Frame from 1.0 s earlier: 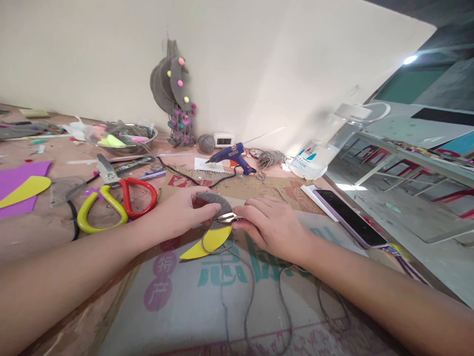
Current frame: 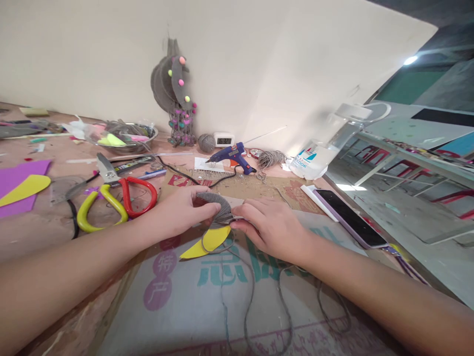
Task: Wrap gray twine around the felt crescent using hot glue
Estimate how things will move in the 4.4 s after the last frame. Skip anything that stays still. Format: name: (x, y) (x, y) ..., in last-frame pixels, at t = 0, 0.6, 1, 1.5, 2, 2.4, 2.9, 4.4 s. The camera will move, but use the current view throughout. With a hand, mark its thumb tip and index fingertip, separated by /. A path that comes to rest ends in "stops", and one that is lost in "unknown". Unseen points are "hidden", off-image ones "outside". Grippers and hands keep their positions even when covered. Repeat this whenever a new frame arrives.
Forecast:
yellow felt crescent wrapped in gray twine: (217, 225) (217, 226) (218, 225) (217, 226) (218, 225) (220, 223) (225, 214) (219, 206)
small metal thread snips: (231, 218) (229, 218) (235, 215) (231, 217) (231, 219) (259, 198) (252, 207) (245, 203)
left hand: (220, 207)/(219, 213) (220, 208)/(219, 213) (221, 205)/(220, 210) (221, 207)/(221, 212) (221, 208)/(221, 214) (222, 204)/(221, 209) (228, 211)/(215, 220) (222, 199)/(208, 212)
right hand: (234, 224)/(237, 217) (234, 223)/(239, 219) (237, 222)/(238, 212) (235, 225)/(236, 216) (235, 227)/(235, 218) (243, 204)/(243, 195) (236, 208)/(241, 216) (249, 209)/(244, 199)

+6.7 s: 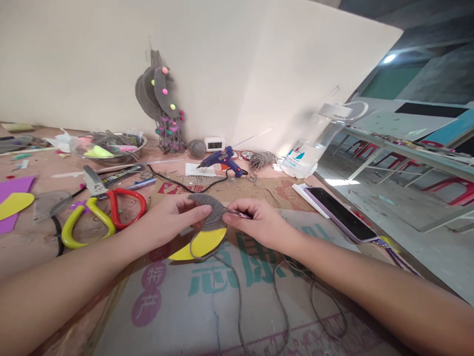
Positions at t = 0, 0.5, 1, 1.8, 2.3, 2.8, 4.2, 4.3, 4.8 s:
small metal thread snips: (238, 213) (236, 211) (238, 207) (236, 210) (229, 212) (228, 213) (230, 213) (231, 213) (233, 208)
left hand: (212, 208)/(201, 226) (219, 224)/(207, 234) (216, 218)/(204, 231) (208, 205)/(198, 221) (210, 205)/(197, 225) (209, 205)/(198, 225) (209, 207)/(204, 223) stops
right hand: (224, 215)/(224, 222) (223, 216)/(224, 222) (225, 216)/(229, 225) (235, 218)/(227, 204) (232, 218)/(230, 208) (232, 218)/(228, 208) (234, 217)/(231, 209) (233, 218)/(231, 210) (236, 213)/(233, 206)

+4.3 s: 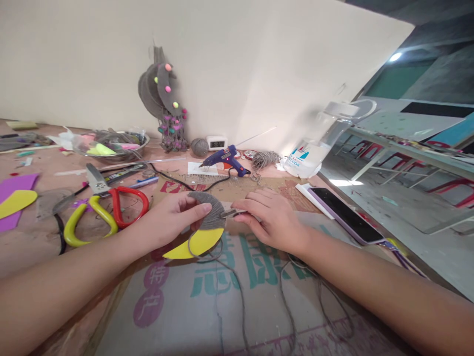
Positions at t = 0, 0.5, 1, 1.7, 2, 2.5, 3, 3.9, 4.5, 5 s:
small metal thread snips: (234, 213) (237, 208) (234, 211) (238, 208) (243, 207) (241, 212) (241, 210) (243, 214) (243, 219) (244, 223)
right hand: (237, 218)/(235, 209) (239, 213)/(236, 205) (238, 217)/(235, 207) (240, 213)/(236, 206) (228, 213)/(229, 213) (227, 216)/(229, 222) (229, 214)/(230, 221) (227, 220)/(228, 223) (226, 224)/(229, 228) (226, 230)/(227, 233)

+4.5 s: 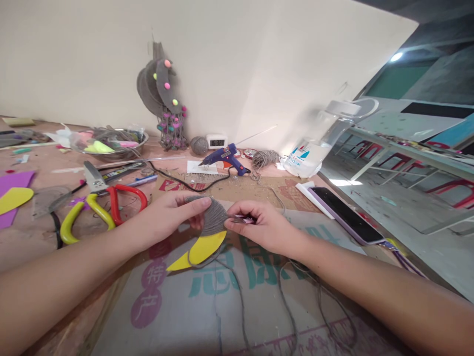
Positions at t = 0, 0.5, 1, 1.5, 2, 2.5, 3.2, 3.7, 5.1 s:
yellow felt crescent wrapped in gray twine: (212, 228) (211, 232) (216, 222) (215, 223) (214, 224) (215, 224) (212, 220) (207, 215) (217, 222)
small metal thread snips: (242, 219) (243, 223) (245, 210) (244, 210) (244, 208) (242, 210) (239, 206) outside (241, 205)
left hand: (213, 200)/(204, 222) (214, 206)/(213, 221) (217, 211)/(202, 228) (215, 211)/(203, 228) (214, 209)/(203, 226) (216, 209)/(201, 230) (214, 206)/(199, 225) (209, 200)/(194, 218) (215, 219)/(211, 227)
right hand: (225, 224)/(228, 227) (225, 229)/(226, 232) (230, 214)/(232, 219) (229, 218)/(227, 221) (229, 219)/(226, 222) (228, 216)/(225, 219) (228, 212)/(226, 212) unknown

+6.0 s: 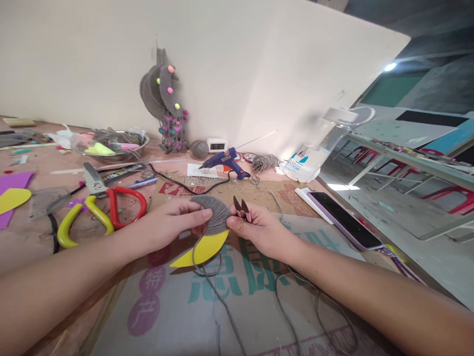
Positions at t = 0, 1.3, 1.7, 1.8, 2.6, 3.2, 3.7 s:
left hand: (214, 212)/(202, 231) (216, 217)/(218, 224) (216, 216)/(219, 223) (216, 217)/(217, 224) (216, 218)/(219, 223) (216, 228)/(204, 233) (218, 229)/(207, 234)
right hand: (226, 219)/(234, 227) (239, 215)/(232, 205) (239, 214)/(233, 204) (239, 213)/(233, 204) (238, 212)/(233, 196) (225, 218)/(228, 227) (229, 214)/(236, 223)

